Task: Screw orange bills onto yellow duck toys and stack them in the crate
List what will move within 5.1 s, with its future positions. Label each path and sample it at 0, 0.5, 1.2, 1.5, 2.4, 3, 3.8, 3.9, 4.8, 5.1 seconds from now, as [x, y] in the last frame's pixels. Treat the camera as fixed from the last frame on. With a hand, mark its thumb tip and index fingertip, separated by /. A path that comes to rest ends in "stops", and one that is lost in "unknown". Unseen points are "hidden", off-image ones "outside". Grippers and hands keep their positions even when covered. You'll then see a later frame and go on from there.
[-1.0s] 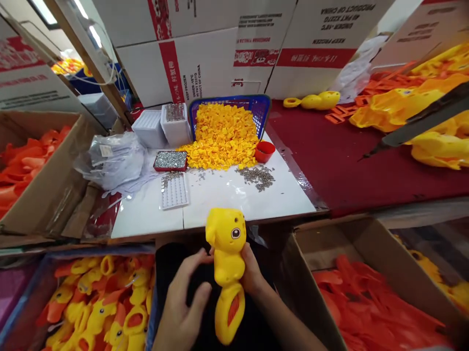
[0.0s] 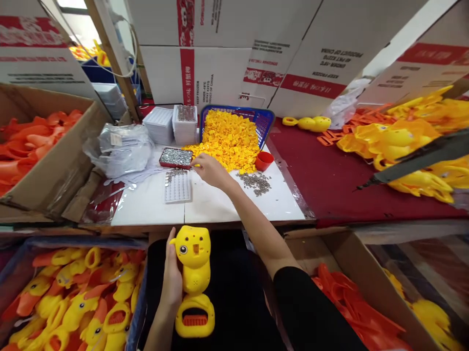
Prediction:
yellow duck toy: [190, 271] [190, 277] [208, 280] [210, 280] [205, 281] [203, 273] [184, 271] [182, 271] [193, 269] [209, 268]
silver button batteries: hidden hidden hidden hidden hidden hidden hidden hidden [205, 180] [212, 213]
right hand: [195, 168]/[191, 169] [184, 172]/[179, 174] [188, 174]/[181, 172] [188, 174]/[182, 176] [182, 173]/[179, 178] [181, 172]/[177, 177] [178, 172]/[177, 173] [177, 171]/[177, 173] [211, 184]/[206, 186] [215, 210]/[209, 210]

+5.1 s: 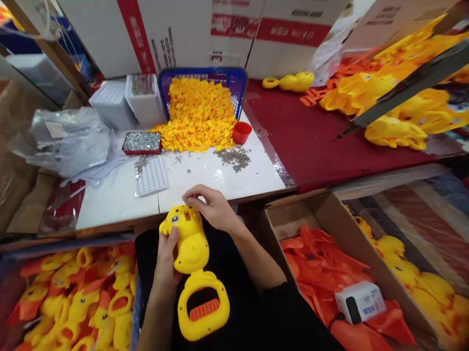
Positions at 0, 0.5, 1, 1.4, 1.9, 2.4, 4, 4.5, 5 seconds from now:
yellow duck toy: [191, 253] [192, 268] [185, 276] [189, 276] [191, 272] [175, 283] hidden hidden hidden
silver button batteries: [185, 200] [194, 224] [195, 228] [197, 241] [197, 237] [182, 242] hidden hidden hidden
left hand: [174, 226]/[174, 217] [185, 234]/[175, 219] [179, 242]/[172, 224] [191, 250]/[172, 227] [189, 244]/[172, 228] [171, 252]/[158, 231] unknown
right hand: [186, 196]/[181, 197] [198, 226]/[189, 224] [197, 230]/[192, 230] [199, 241]/[196, 243] [195, 239]/[193, 241] [182, 248]/[179, 250] unknown

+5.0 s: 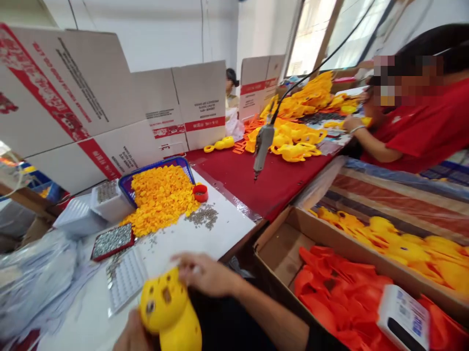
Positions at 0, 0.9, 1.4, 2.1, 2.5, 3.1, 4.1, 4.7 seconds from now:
yellow duck toy: hidden [183, 265] [188, 272] [194, 277] [191, 280] [192, 281] [204, 280] [203, 277]
small yellow battery cover: hidden [187, 201] [216, 234] [204, 234] [192, 242] [181, 248] [193, 252] hidden
right hand: [177, 278]/[171, 262] [191, 202]/[187, 203] [218, 236]/[216, 237] [204, 237]/[202, 233] [193, 244]/[192, 243] [187, 259]/[178, 259] [193, 252]/[195, 257] [268, 189]/[261, 186]

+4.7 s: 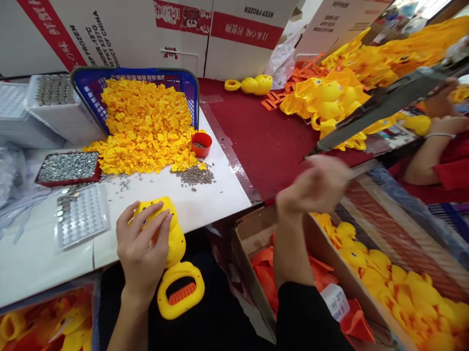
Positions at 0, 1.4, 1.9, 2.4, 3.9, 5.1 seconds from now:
yellow duck toy: [173, 249] [204, 241] [205, 241] [200, 243] [196, 241] [188, 246]
grey electric screwdriver: [381, 105] [307, 158] [341, 163] [331, 164] [298, 157] hidden
left hand: [167, 217]/[169, 214] [196, 213]/[200, 208] [196, 214]/[200, 208] [196, 212]/[195, 200] [204, 216]/[193, 199] [197, 220]/[163, 193]
right hand: [303, 174]/[298, 167] [326, 163]/[235, 172] [348, 174]/[246, 173] [359, 174]/[245, 171] [262, 198]/[205, 189] [292, 245]/[286, 234]

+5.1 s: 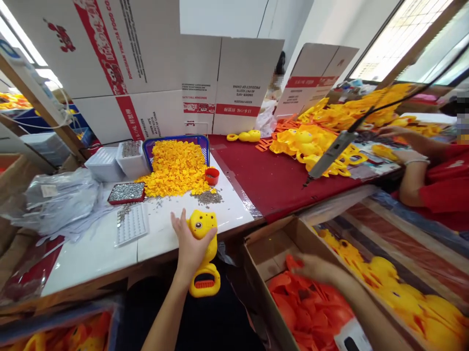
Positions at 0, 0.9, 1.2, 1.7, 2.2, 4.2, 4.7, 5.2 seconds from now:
yellow duck toy: [205, 248] [207, 293] [192, 297] [185, 308] [170, 292] [193, 232] [190, 236] [184, 302]
orange scoop-shaped lower bill: [295, 262] [229, 258] [202, 248] [196, 256] [190, 265] [213, 196] [204, 196] [168, 240]
orange upper bill: hidden hidden hidden hidden hidden hidden outside [140, 272]
left hand: [212, 226]/[187, 207] [202, 261]/[189, 247] [191, 265]/[177, 252] [180, 267]/[173, 259] [181, 278]/[159, 262] unknown
right hand: [297, 259]/[291, 250] [222, 220]/[223, 221] [192, 217]/[197, 219] [190, 227]/[190, 229] [188, 231]/[184, 226] [202, 202]/[194, 203] [195, 201]/[186, 208] [160, 251]/[153, 259]

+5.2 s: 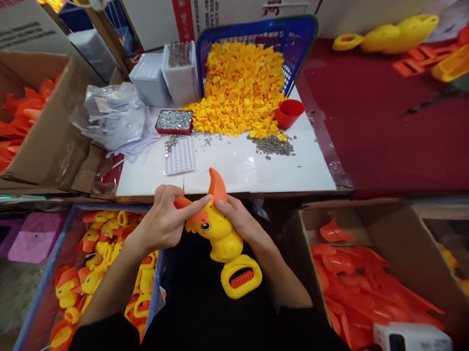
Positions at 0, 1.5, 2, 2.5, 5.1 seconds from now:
yellow duck toy: [226, 244] [238, 240] [228, 175] stops
grey electric screwdriver: [451, 92] [451, 92] [451, 92] [467, 28] hidden
orange scoop-shaped lower bill: [217, 185] [280, 235] [272, 149] [262, 138] [262, 135]
orange upper bill: [189, 209] [236, 265] [283, 172] [279, 156] [275, 151]
left hand: [180, 211]/[210, 195] [237, 269]/[231, 248] [264, 181]/[282, 173] [206, 149]/[201, 147] [269, 177]/[253, 137]

